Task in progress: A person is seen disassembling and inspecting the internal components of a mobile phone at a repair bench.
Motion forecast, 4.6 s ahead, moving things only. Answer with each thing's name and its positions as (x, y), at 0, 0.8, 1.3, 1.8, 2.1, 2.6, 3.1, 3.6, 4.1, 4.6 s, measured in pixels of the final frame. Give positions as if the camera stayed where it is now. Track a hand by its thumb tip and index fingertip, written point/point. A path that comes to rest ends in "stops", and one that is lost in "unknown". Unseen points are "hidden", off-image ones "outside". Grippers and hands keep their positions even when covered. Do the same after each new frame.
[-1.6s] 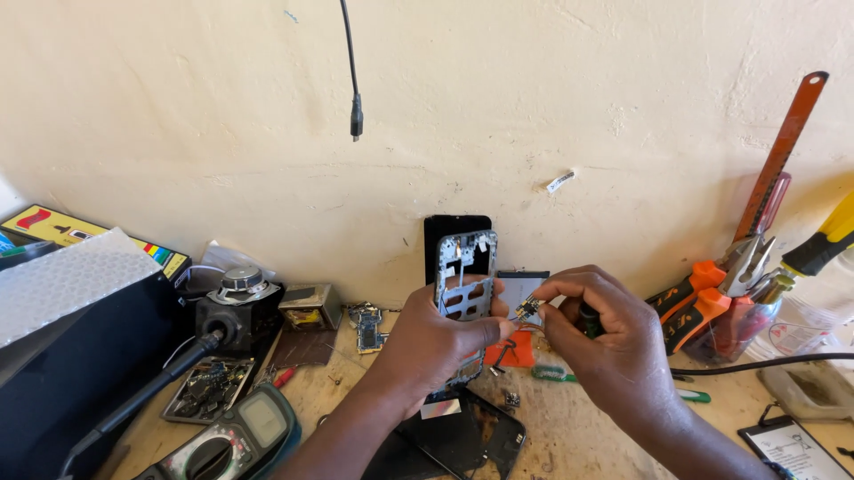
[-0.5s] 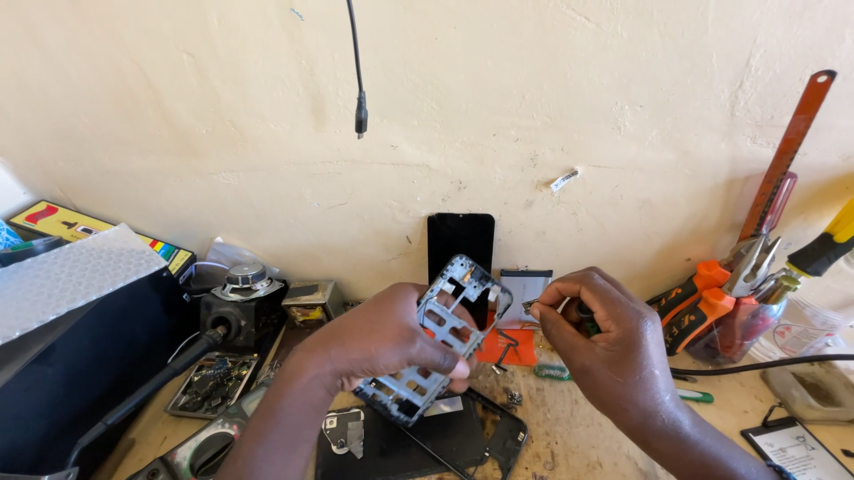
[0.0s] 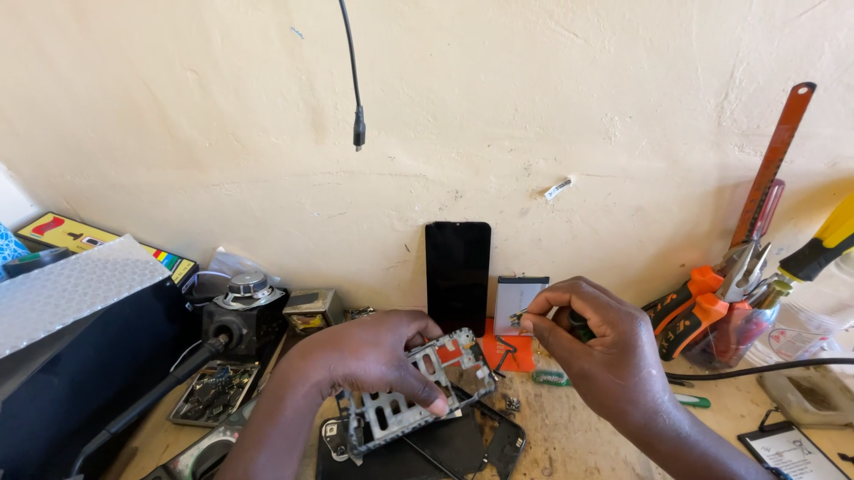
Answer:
grey phone midframe: (416, 392) (468, 383) stops
green and black precision screwdriver: (579, 327) (584, 357) (583, 365) (582, 369) (582, 369) (582, 369) (582, 370) (583, 369) (586, 384) (580, 374)
left hand: (445, 408)/(439, 339) (504, 323)/(511, 290) (504, 317)/(511, 288) (504, 319)/(513, 291) (503, 319)/(512, 291) (503, 319)/(511, 289) (502, 319)/(512, 289) (501, 317)/(511, 287) (507, 328)/(521, 302) (505, 324)/(518, 301)
right hand: (528, 318)/(531, 321) (534, 317)/(528, 305) (535, 320)/(531, 305) (534, 321)/(534, 305) (535, 323)/(535, 306) (534, 322)/(534, 305) (535, 321)/(534, 306) (538, 316)/(532, 302) (533, 318)/(526, 331) (534, 304)/(516, 331)

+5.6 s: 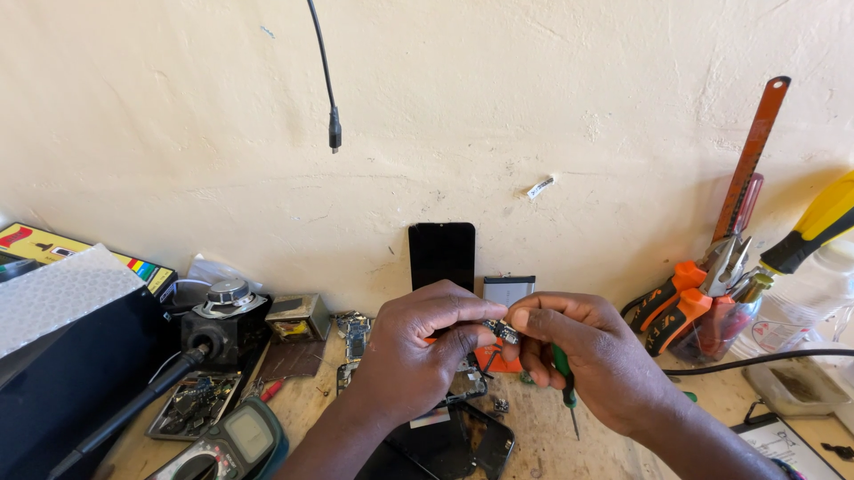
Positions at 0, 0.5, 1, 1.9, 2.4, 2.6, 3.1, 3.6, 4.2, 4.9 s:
small charging port circuit board: (500, 329) (493, 317) (493, 316) (496, 311) stops
green and black precision screwdriver: (564, 373) (564, 328) (565, 329) (568, 327) stops
left hand: (485, 328)/(504, 308) (478, 317)/(492, 295) (477, 315)/(492, 297) (482, 317)/(491, 282) (485, 318)/(492, 287) (485, 318)/(493, 288) (494, 322)/(497, 289) (481, 312)/(489, 288) stops
right hand: (513, 310)/(502, 347) (512, 329)/(510, 314) (511, 330)/(510, 315) (510, 326)/(512, 313) (509, 325)/(512, 310) (510, 324)/(510, 310) (510, 321)/(511, 305) (510, 314)/(502, 316) (515, 315)/(509, 306) (515, 315)/(510, 306)

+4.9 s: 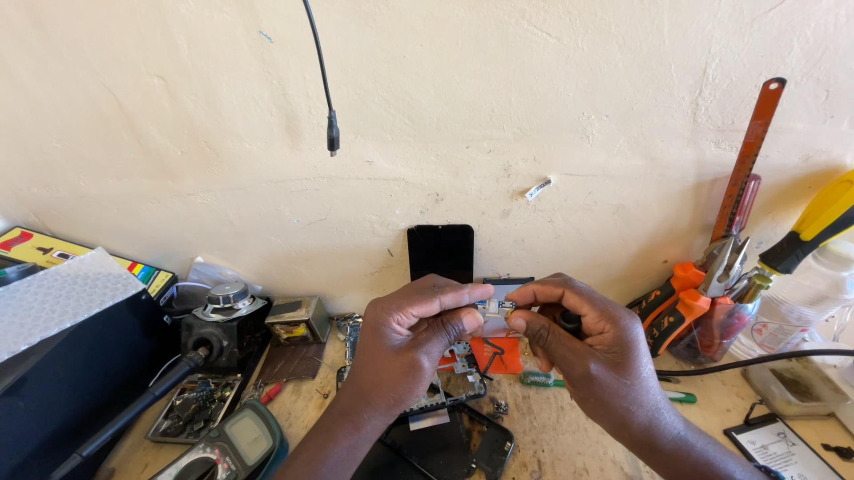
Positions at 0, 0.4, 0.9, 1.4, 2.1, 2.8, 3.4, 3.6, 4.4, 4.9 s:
small charging port circuit board: (495, 307) (499, 309) (499, 310) (501, 311) (484, 298) (501, 317) hidden hidden (528, 325) (501, 318)
green and black precision screwdriver: (568, 321) (569, 325) (567, 325) (570, 325) (564, 322) (558, 415) stops
thin metal needle: hidden hidden hidden hidden hidden hidden hidden hidden (565, 305) (522, 320)
left hand: (476, 315)/(489, 288) (481, 318)/(493, 295) (487, 322)/(494, 287) (495, 323)/(498, 293) (477, 310)/(485, 286) (497, 308)/(511, 302) (612, 421)/(602, 411) (602, 433)/(592, 429) (534, 335)/(536, 314) (511, 331)/(507, 306)
right hand: (515, 316)/(511, 307) (515, 319)/(514, 312) (511, 324)/(508, 304) (514, 323)/(514, 306) (525, 325)/(509, 311) (533, 353)/(540, 364) (445, 307)/(456, 322) (442, 312)/(450, 316) (583, 292)/(587, 280) (543, 322)/(546, 311)

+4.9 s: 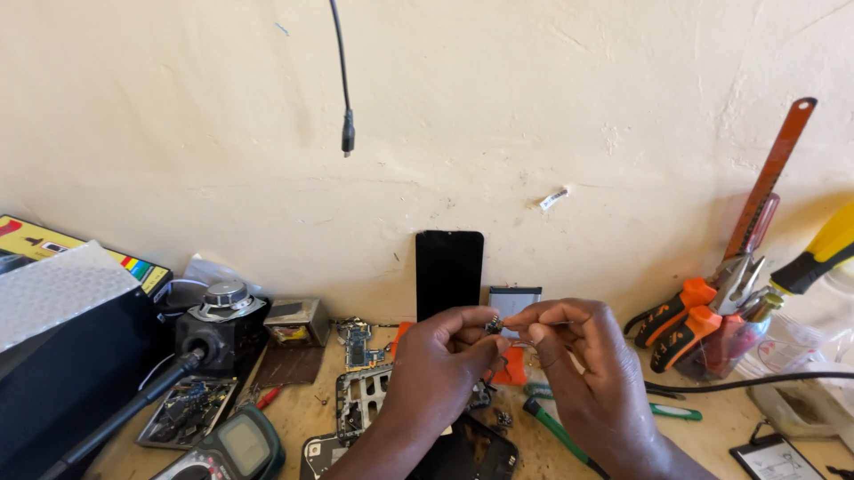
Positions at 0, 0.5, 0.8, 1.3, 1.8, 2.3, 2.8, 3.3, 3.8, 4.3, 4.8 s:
right hand: (536, 331)/(539, 320) (530, 334)/(526, 320) (528, 334)/(527, 320) (526, 337)/(523, 317) (524, 339)/(518, 321) (523, 343)/(508, 324) (522, 342)/(506, 323) (525, 341)/(516, 326) (522, 337)/(521, 320) (525, 336)/(522, 320) (531, 337)/(530, 322)

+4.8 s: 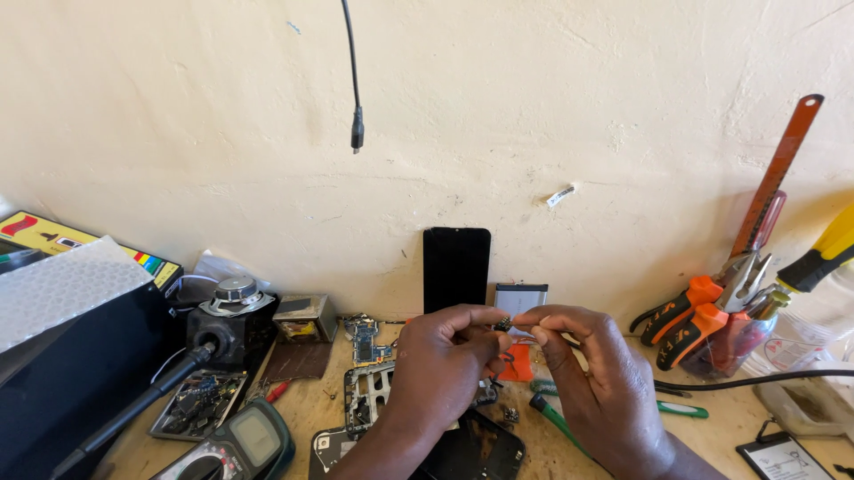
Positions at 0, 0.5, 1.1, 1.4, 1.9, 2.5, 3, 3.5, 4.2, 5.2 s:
small charging port circuit board: (502, 324) (494, 321) (508, 325) (515, 334) (517, 335) (522, 336) (515, 343) hidden hidden (515, 334)
thin metal needle: (522, 332) (536, 321) (528, 325) (529, 326) (526, 327) (526, 329) (524, 338) hidden hidden (525, 328)
left hand: (508, 333)/(509, 317) (495, 334)/(499, 302) (499, 324)/(516, 344) (504, 335)/(529, 335) (509, 337)/(531, 342) (513, 340)/(533, 341) (510, 348)/(534, 353) (514, 356)/(513, 383) (515, 358)/(517, 378) (502, 341)/(521, 327)
right hand: (545, 335)/(544, 319) (558, 316)/(562, 305) (550, 320)/(559, 306) (551, 319)/(555, 303) (544, 322)/(546, 308) (541, 327)/(540, 312) (529, 334)/(525, 331) (531, 333)/(523, 337) (537, 334)/(529, 343) (544, 323)/(538, 313)

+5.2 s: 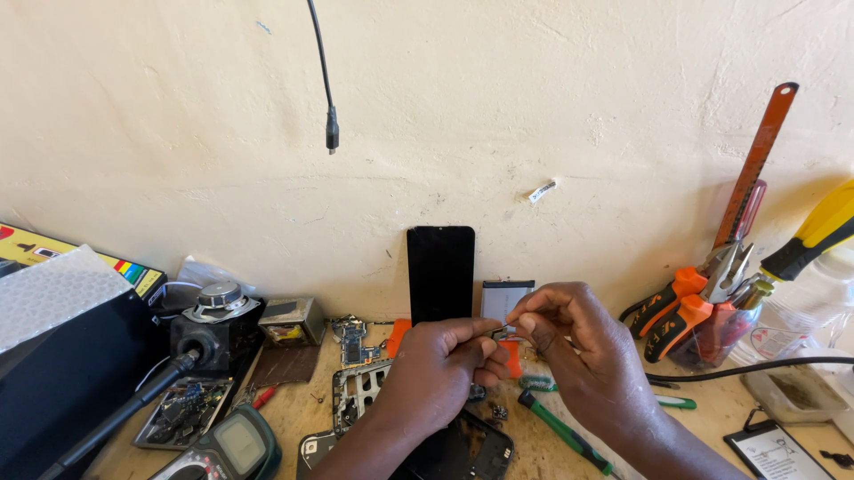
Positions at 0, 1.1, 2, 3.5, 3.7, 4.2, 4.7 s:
left hand: (488, 339)/(508, 324) (493, 333)/(504, 332) (486, 336)/(503, 325) (493, 343)/(498, 310) stops
right hand: (529, 321)/(523, 310) (543, 326)/(523, 339) (514, 332)/(516, 347) (510, 338)/(505, 320) (512, 334)/(509, 318) (524, 324)/(516, 312) (521, 328)/(517, 311)

